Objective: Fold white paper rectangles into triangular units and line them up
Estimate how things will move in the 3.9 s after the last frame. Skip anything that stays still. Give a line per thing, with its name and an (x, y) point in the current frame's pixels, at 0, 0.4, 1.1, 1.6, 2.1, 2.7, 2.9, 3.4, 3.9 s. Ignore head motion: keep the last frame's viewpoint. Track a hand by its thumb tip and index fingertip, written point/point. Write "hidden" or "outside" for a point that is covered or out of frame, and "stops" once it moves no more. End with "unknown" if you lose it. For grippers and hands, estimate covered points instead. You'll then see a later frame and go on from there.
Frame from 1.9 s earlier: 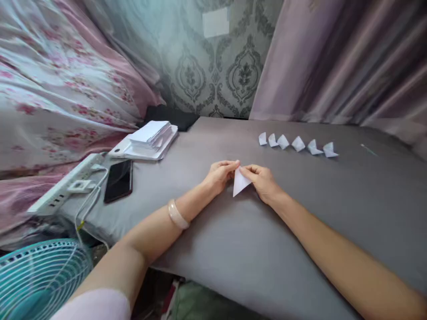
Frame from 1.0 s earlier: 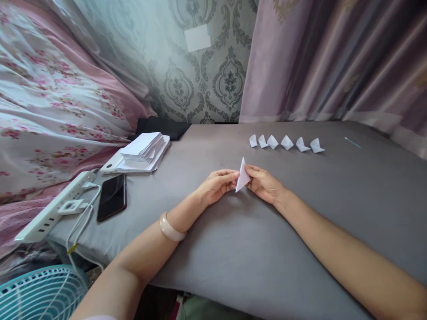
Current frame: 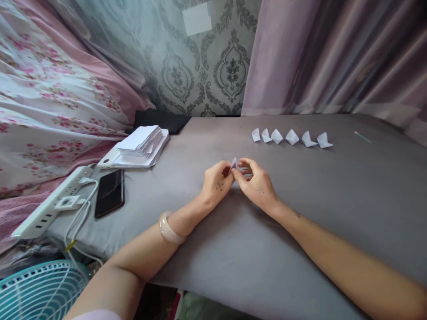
white folded paper piece: (235, 165) (236, 169) (235, 172) (234, 168) (235, 173) (238, 179) stops
left hand: (233, 172)/(235, 171) (237, 172)/(236, 165) (231, 173)/(239, 164) (235, 165)/(234, 161) (236, 168)/(235, 168) (234, 175)/(234, 175) (232, 176)/(232, 173) (232, 184)/(235, 185) (233, 186)/(234, 188)
right hand: (233, 171)/(237, 160) (243, 172)/(237, 160) (247, 175)/(236, 163) (242, 165)/(239, 168) (239, 167)/(240, 173) (242, 176)/(244, 179) (245, 178)/(245, 174) (250, 184)/(235, 178) (249, 193)/(233, 182)

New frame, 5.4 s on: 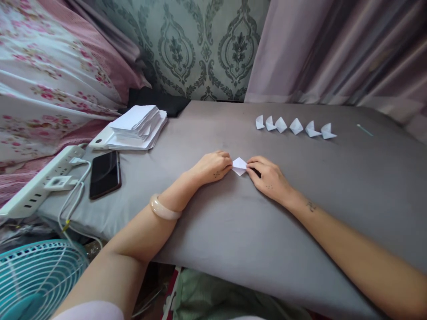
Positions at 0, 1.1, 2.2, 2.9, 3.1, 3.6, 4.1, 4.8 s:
left hand: (233, 166)/(231, 169) (230, 163)/(231, 167) (232, 162)/(230, 167) (232, 163)/(228, 166) (234, 161)/(239, 160) (234, 168)/(238, 172) (226, 167)/(233, 172) (231, 164)/(230, 166)
right hand: (249, 169)/(244, 170) (249, 164)/(248, 168) (247, 166)/(249, 170) (248, 166)/(250, 169) (250, 165)/(253, 166) (247, 168)/(237, 162) (244, 172)/(238, 165) (247, 173)/(240, 165)

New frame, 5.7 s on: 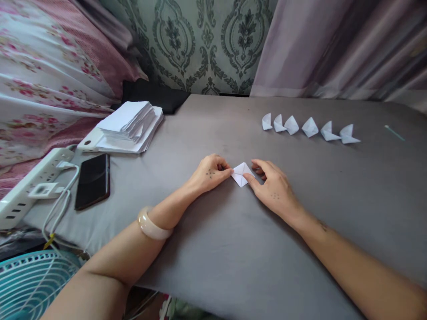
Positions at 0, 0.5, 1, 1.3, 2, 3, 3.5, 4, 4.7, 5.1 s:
white folded paper piece: (242, 174) (245, 172) (244, 172) (247, 174) (248, 175) (249, 176) (250, 179) (248, 180) (244, 174) (243, 167)
left hand: (232, 171)/(230, 173) (247, 172)/(245, 170) (247, 168)/(245, 168) (251, 172)/(250, 167) (253, 174)/(251, 169) (254, 175)/(253, 171) (256, 174)/(252, 176) (251, 174)/(248, 177) (247, 167)/(241, 173) (244, 163)/(240, 166)
right hand: (246, 175)/(249, 163) (246, 172)/(250, 160) (246, 170)/(251, 167) (248, 168)/(253, 167) (251, 169)/(252, 170) (250, 168)/(250, 170) (251, 169)/(251, 172) (247, 171)/(257, 170) (246, 172)/(246, 179) (247, 170)/(244, 176)

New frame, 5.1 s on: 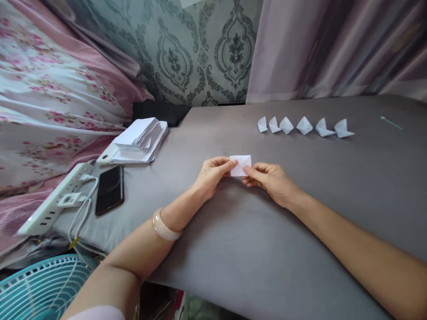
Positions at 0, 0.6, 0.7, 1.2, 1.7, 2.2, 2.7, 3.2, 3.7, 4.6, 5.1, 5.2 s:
left hand: (240, 162)/(238, 165) (249, 170)/(244, 169) (246, 167)/(243, 167) (244, 169)/(241, 171) (239, 171)/(236, 173) (236, 176)/(234, 178) (234, 172)/(232, 174) (234, 172)/(231, 175) (233, 171)/(231, 175) (233, 172)/(233, 168) (232, 173)/(242, 176) (232, 173)/(243, 176)
right hand: (243, 168)/(242, 174) (248, 162)/(249, 163) (246, 163)/(248, 164) (246, 163)/(248, 167) (252, 170)/(251, 176) (249, 176)/(248, 179) (250, 172)/(250, 177) (248, 172)/(251, 178) (248, 171)/(253, 180) (248, 171)/(256, 177) (263, 169)/(254, 166) (256, 177)/(242, 174)

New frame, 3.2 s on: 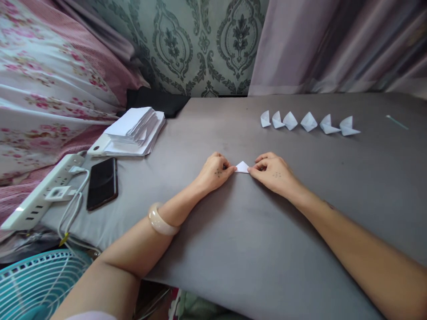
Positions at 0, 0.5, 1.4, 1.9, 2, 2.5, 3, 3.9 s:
left hand: (235, 168)/(231, 171) (234, 167)/(231, 171) (234, 168)/(234, 164) (233, 169)/(243, 172) (233, 169)/(244, 172) (228, 168)/(229, 171) (232, 168)/(228, 169) (240, 174)/(236, 173)
right hand: (249, 169)/(252, 175) (250, 167)/(254, 177) (249, 167)/(257, 174) (266, 166)/(256, 163) (258, 175)/(244, 170) (248, 180)/(240, 175) (245, 180)/(240, 174) (247, 173)/(245, 159)

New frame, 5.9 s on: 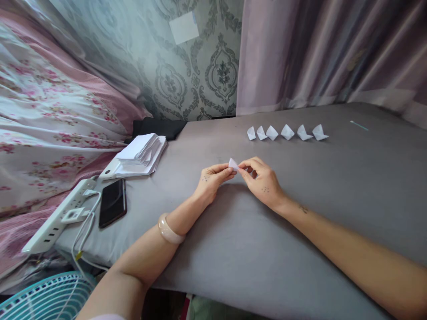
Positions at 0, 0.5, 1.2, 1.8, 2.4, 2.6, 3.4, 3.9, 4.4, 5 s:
white folded paper piece: (234, 165) (235, 166) (239, 173) (239, 176) (235, 172) (235, 174) stops
left hand: (235, 169)/(234, 166) (237, 170)/(236, 167) (239, 170)/(238, 181) (240, 176)/(233, 177) (238, 171)/(235, 164) (238, 171)/(239, 172) (236, 167)/(235, 173) (235, 169)/(231, 163) (233, 168)/(233, 176) (235, 176)/(236, 172)
right hand: (240, 169)/(239, 170) (237, 171)/(238, 170) (241, 172)/(242, 179) (238, 173)/(241, 179) (236, 172)/(242, 168) (235, 174)/(240, 170) (231, 175)/(233, 182) (235, 167)/(240, 182) (236, 175)/(234, 175) (240, 172)/(236, 171)

